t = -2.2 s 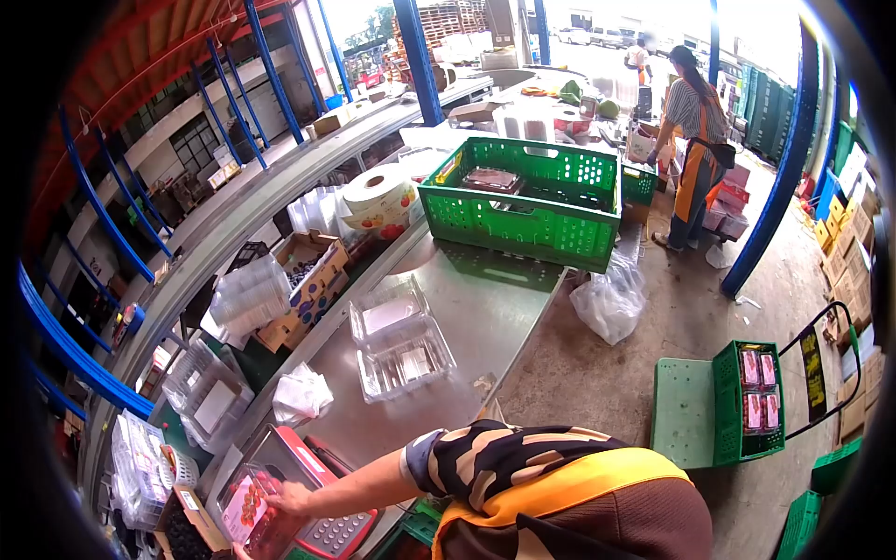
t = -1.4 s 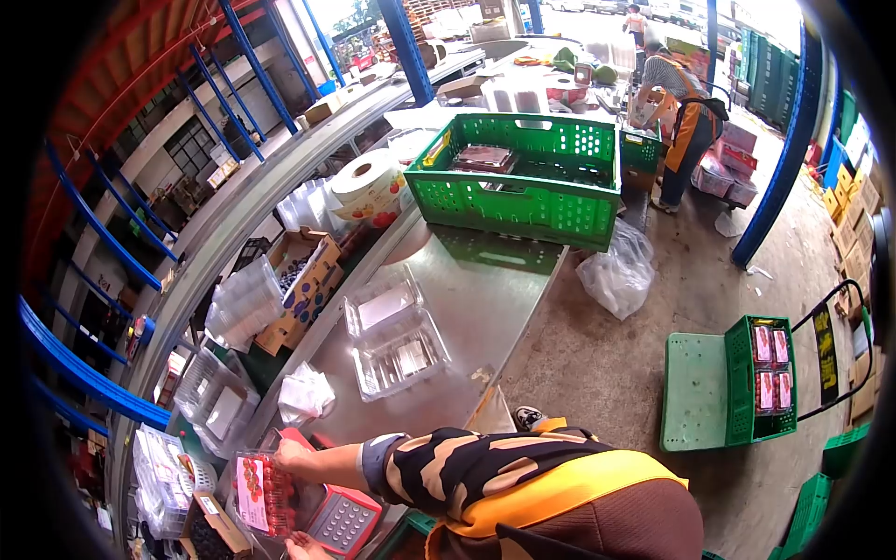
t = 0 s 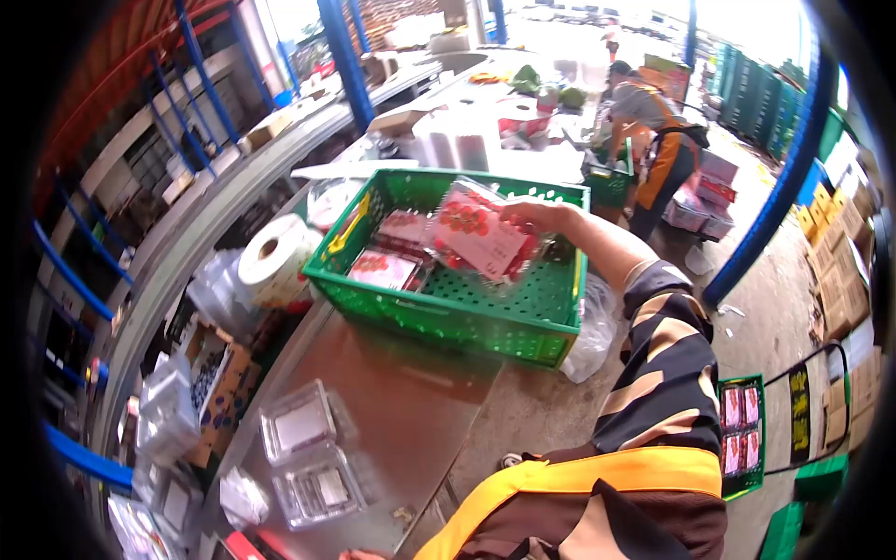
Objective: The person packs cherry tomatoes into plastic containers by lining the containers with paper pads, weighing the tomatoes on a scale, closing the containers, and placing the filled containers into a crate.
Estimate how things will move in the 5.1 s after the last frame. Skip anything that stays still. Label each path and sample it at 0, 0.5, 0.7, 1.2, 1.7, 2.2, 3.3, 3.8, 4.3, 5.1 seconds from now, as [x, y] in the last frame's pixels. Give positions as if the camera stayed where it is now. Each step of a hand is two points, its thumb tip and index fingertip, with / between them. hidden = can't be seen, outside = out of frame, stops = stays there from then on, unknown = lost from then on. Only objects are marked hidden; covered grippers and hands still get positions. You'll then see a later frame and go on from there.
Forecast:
labeled clear clamshell of cherry tomatoes: [484, 234] [485, 285] [479, 281] hidden hidden hidden [424, 306] [424, 306] [424, 306] hidden
clear plastic clamshell container: [309, 455] [309, 455] [309, 455] [309, 462] [310, 462] [314, 448] [327, 448] [330, 444] [318, 452] outside
white paper pad: hidden hidden hidden hidden hidden hidden [230, 481] [361, 469] [323, 471] outside
left hand: [346, 549]/[345, 553] [354, 554]/[348, 556] [356, 552]/[350, 555] [357, 550]/[349, 551] [344, 541]/[328, 530] [295, 505]/[287, 502] [219, 492]/[218, 492] [323, 478]/[330, 475] [356, 514]/[346, 505] outside
right hand: [497, 217]/[498, 224] [479, 276]/[494, 285] [465, 269]/[477, 261] [321, 517]/[324, 505] [341, 516]/[342, 512] [316, 454]/[323, 448] [359, 506]/[355, 500] [362, 504]/[359, 499] [329, 496]/[329, 491] outside

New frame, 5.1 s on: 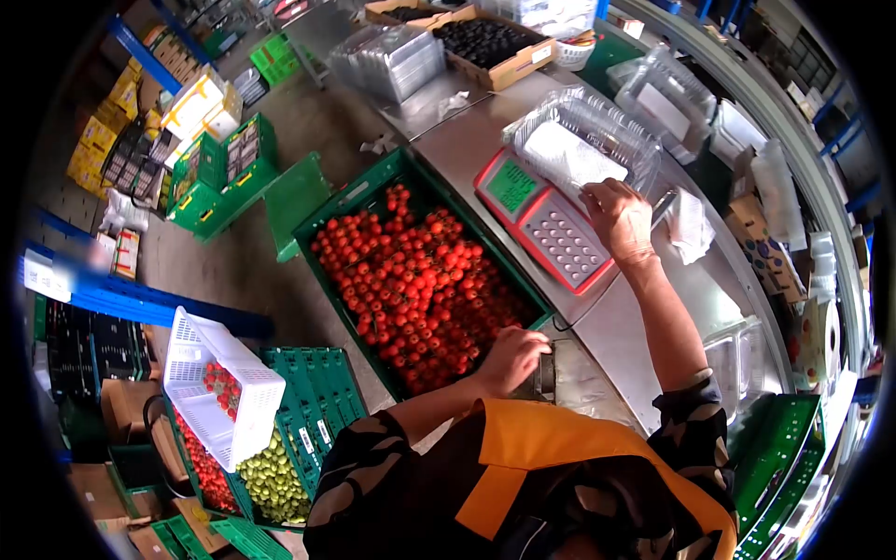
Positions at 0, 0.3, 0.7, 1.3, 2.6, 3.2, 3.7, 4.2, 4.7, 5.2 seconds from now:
clear plastic clamshell container: [585, 147] [567, 141] stops
white paper pad: [571, 158] [548, 169] [548, 169] [548, 169] [548, 169] [548, 169] [548, 169] [548, 169] [548, 169] hidden
cherry tomato vine bunch: hidden hidden hidden [375, 242] [576, 155] [569, 145] stops
cherry tomato vine bunch: hidden hidden hidden hidden hidden hidden [444, 250] [478, 132] [550, 156] [545, 157]
left hand: [536, 356]/[547, 351] [417, 312]/[421, 300] [385, 294]/[386, 279] [371, 241]/[372, 230] [572, 138]/[578, 131] [491, 318]/[498, 312] [432, 241]/[444, 230] [467, 109]/[485, 98] [563, 156]/[562, 150] [497, 294]/[501, 293]
right hand: [585, 198]/[590, 195] [592, 211]/[608, 189] [642, 335]/[647, 333] stops

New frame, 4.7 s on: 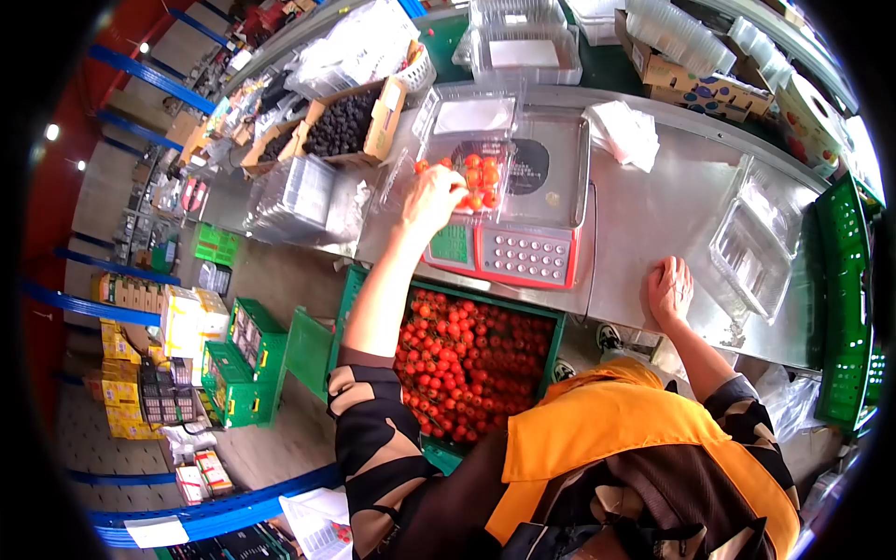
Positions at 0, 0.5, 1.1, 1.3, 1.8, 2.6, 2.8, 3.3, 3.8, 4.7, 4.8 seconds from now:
cherry tomato vine bunch: hidden hidden [511, 331] [500, 332] [429, 332] [369, 192] [439, 141] [458, 163] stops
cherry tomato vine bunch: hidden hidden hidden hidden hidden hidden hidden hidden [513, 351] [395, 329] [382, 317]
left hand: [462, 187]/[457, 182] [509, 331]/[512, 327] [505, 330]/[505, 326] [490, 332]/[490, 326] [423, 344]/[419, 337] [362, 194]/[355, 177] [404, 142]/[409, 130] [449, 248]/[456, 235] [506, 355]/[508, 350] [370, 337]/[373, 325] [355, 328]/[362, 314]

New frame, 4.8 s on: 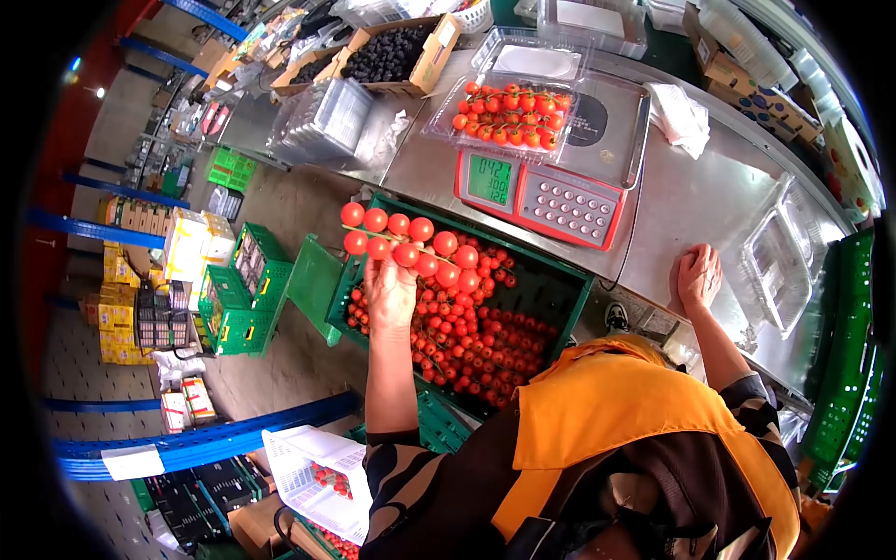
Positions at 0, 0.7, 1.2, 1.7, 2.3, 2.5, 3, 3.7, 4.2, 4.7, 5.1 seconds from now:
cherry tomato vine bunch: [410, 245] [509, 123] [515, 119] [515, 119] [515, 119] [515, 119] hidden hidden hidden hidden hidden
cherry tomato vine bunch: hidden hidden hidden [525, 330] [448, 245] [440, 210] [525, 101] [518, 104] stops
left hand: [383, 249]/[392, 236] [507, 124]/[509, 116] [517, 312]/[521, 308] [521, 324]/[525, 323] [425, 249]/[427, 232] [412, 208]/[409, 188] [505, 94]/[518, 89] [418, 282]/[414, 267] [515, 346]/[520, 342] [525, 340]/[525, 333] [430, 301]/[430, 290]

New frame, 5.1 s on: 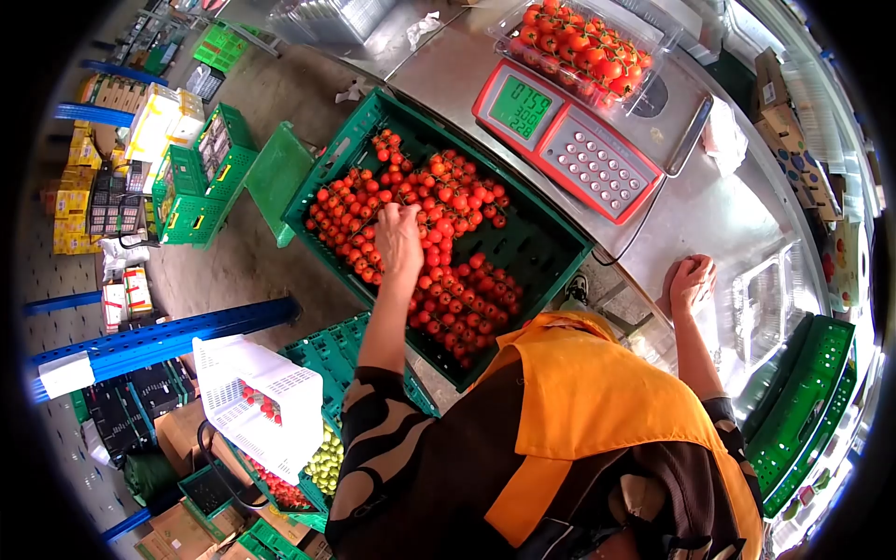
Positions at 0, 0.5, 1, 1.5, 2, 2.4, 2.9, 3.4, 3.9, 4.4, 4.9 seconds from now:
clear plastic clamshell container: [585, 48] [585, 48] [585, 48] [585, 48] [585, 48] [585, 48] [600, 33] [617, 58] [632, 57] [850, 291] [815, 489]
cherry tomato vine bunch: [420, 221] [437, 221] [471, 135] outside [616, 40] [614, 30] hidden hidden hidden hidden hidden
left hand: [410, 220]/[413, 208] [422, 217]/[424, 219] [465, 143]/[472, 130] outside [596, 18]/[592, 21] [476, 6]/[486, 2] outside/[475, 19] [532, 26]/[522, 31] [546, 34]/[538, 39] [761, 357]/[765, 338] [737, 406]/[749, 402]
right hand: [693, 261]/[695, 260] [691, 261]/[695, 260] [695, 263]/[699, 263] [696, 266]/[701, 265] [694, 267]/[701, 265] [718, 77]/[710, 78] [668, 14]/[649, 9] [674, 94]/[655, 106] [684, 92]/[656, 103] [855, 315]/[848, 283] [816, 489]/[820, 477]

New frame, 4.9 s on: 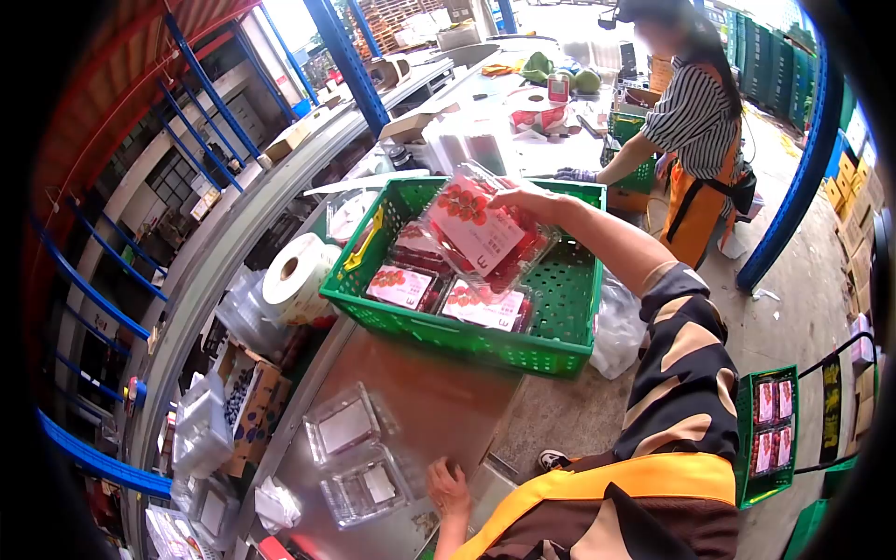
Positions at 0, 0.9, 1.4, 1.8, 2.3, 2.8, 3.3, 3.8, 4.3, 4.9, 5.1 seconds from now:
clear plastic clamshell container: [486, 227] [501, 254] stops
clear plastic clamshell container: [354, 456] [354, 456] [354, 456] [354, 456] [354, 456] [354, 456] [343, 478] [286, 520] stops
white paper pad: hidden hidden hidden hidden hidden hidden hidden hidden [269, 504] [242, 512] [267, 500]
left hand: [458, 470]/[447, 461] [449, 472]/[448, 467] [446, 473]/[444, 469] [444, 474]/[442, 471] [445, 471]/[443, 467] [442, 472]/[440, 468] outside/[460, 559] outside stops
right hand: [489, 210]/[484, 195] [421, 225]/[401, 210] [526, 184]/[479, 105] [521, 203]/[471, 145] [543, 225]/[498, 187] [201, 322]/[196, 316] [383, 517]/[384, 510] [275, 529]/[277, 528] [281, 512]/[278, 508] [249, 504]/[253, 509] [296, 498]/[294, 492]

